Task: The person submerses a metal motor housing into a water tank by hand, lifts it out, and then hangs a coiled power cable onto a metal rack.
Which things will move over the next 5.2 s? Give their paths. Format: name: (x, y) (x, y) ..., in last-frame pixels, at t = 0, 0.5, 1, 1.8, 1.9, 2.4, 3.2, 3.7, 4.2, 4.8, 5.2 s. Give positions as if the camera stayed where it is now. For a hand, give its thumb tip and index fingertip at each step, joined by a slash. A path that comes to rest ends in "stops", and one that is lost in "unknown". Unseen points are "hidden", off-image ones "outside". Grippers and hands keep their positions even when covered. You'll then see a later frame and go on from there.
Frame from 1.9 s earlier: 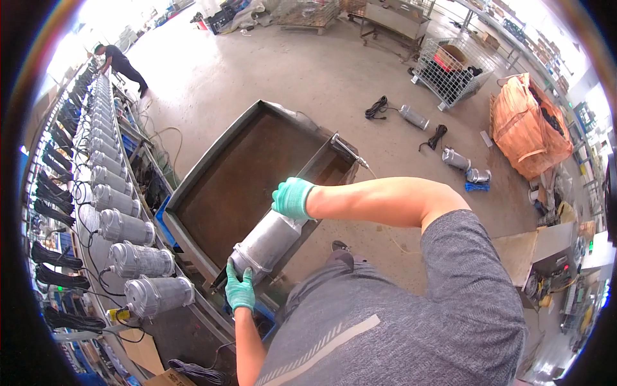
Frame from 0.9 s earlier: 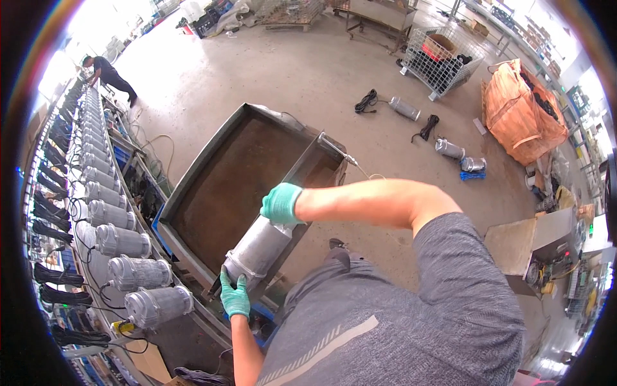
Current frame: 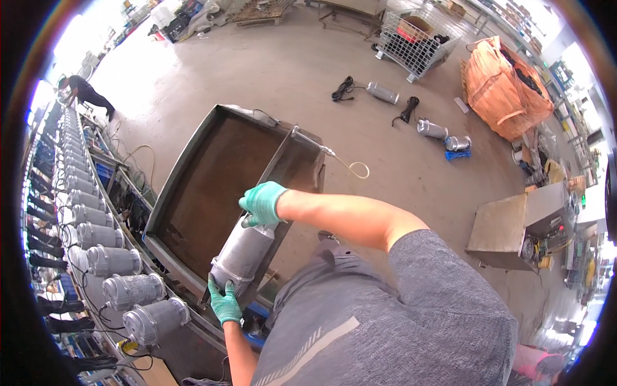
metal air nozzle with hose: (311, 141) (311, 141) (311, 141) (279, 145) (274, 164) (250, 208) (249, 208) (247, 208) (281, 169) (312, 137) (321, 140)
right hand: (247, 226)/(252, 209) (241, 222)/(248, 210) (257, 202)/(263, 190) (273, 147)/(270, 138) (267, 168)/(265, 159) (258, 213)/(255, 206) stops

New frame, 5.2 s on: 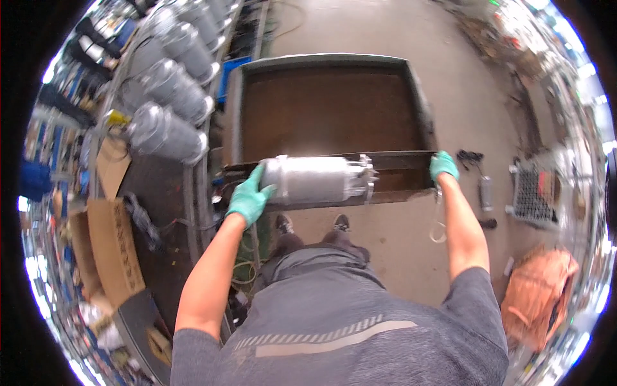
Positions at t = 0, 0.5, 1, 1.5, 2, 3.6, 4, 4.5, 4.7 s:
left hand: (273, 189)/(261, 162) (227, 173)/(223, 172) (238, 168)/(236, 169) (244, 181)/(244, 182) (254, 173)/(260, 175) (261, 191)/(262, 173) stops
right hand: (435, 159)/(438, 159) (365, 185)/(377, 153) (373, 164)/(377, 151) stops

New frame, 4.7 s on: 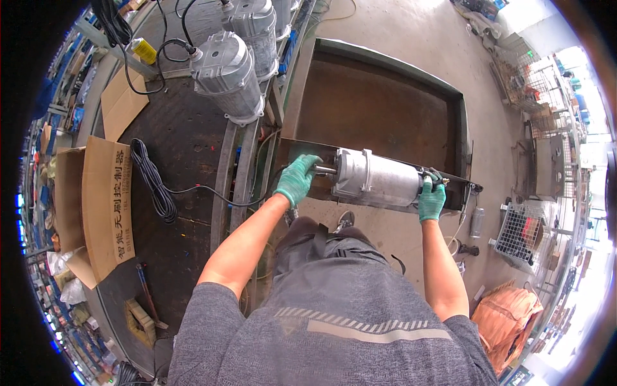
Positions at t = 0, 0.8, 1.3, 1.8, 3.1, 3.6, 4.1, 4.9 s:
metal air nozzle with hose: (468, 198) (468, 198) (468, 198) (468, 198) (468, 198) (468, 198) (468, 198) (420, 223)
left hand: (312, 171)/(319, 160) (314, 175)/(317, 155) (312, 177)/(315, 162) (306, 173)/(308, 158) (304, 178)/(294, 168) (310, 170)/(299, 165) (298, 179)/(291, 151) (391, 208)/(383, 172)
right hand: (427, 178)/(429, 169) (427, 177)/(427, 169) (418, 177)/(425, 171) (416, 177)/(423, 172) (410, 179)/(414, 172) (421, 175)/(423, 171) (429, 199)/(436, 185) (412, 221)/(414, 214)

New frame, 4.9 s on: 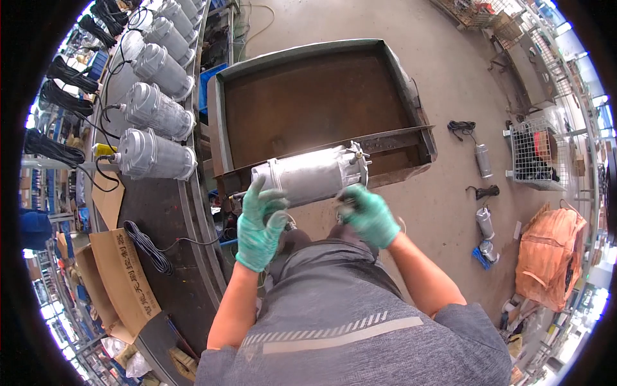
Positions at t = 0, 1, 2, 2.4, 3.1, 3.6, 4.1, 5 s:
metal air nozzle with hose: (347, 205) (235, 226) (235, 226) (235, 224) (261, 208) (434, 159) (434, 148) (407, 108)
left hand: (281, 209)/(265, 177) (228, 189)/(235, 194) (231, 191)/(237, 197) (231, 190)/(237, 196) (223, 179)/(231, 174) (296, 176)/(299, 167) (215, 220)/(208, 211) (206, 209)/(205, 214)
right hand: (342, 205)/(343, 196) (353, 157)/(355, 149) (359, 161)/(352, 151) (358, 161)/(350, 151) (364, 182)/(368, 163) (430, 183)/(432, 183) (434, 162)/(439, 159) (371, 141)/(363, 148)

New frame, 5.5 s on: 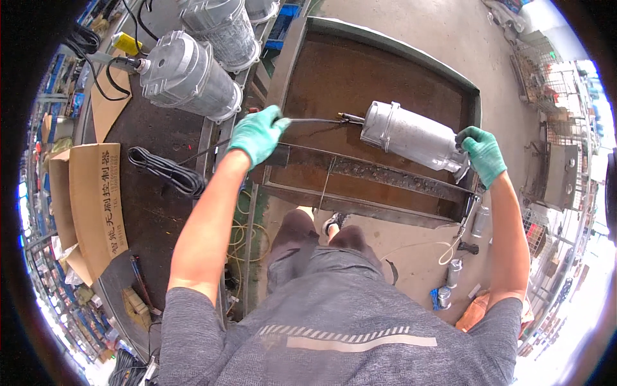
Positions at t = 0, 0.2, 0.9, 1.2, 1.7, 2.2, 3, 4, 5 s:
silver metal motor housing: (413, 137) (400, 134) (377, 120) (377, 122) stops
coiled black power cable: (168, 173) (183, 164) (184, 166) (183, 166) (184, 165) (181, 165) (176, 162) (172, 162) (171, 162)
left hand: (287, 123)/(276, 123) (314, 122)/(304, 121) (304, 120)/(296, 127) (302, 123)/(294, 129) (302, 123)/(292, 127) (300, 122)/(288, 127) (295, 121)/(284, 126) stops
right hand: (464, 144)/(455, 142) (443, 139)/(435, 136) (420, 135)/(420, 125) (422, 139)/(420, 134) (423, 142)/(420, 137) (419, 144)/(421, 139) (460, 157)/(457, 167) stops

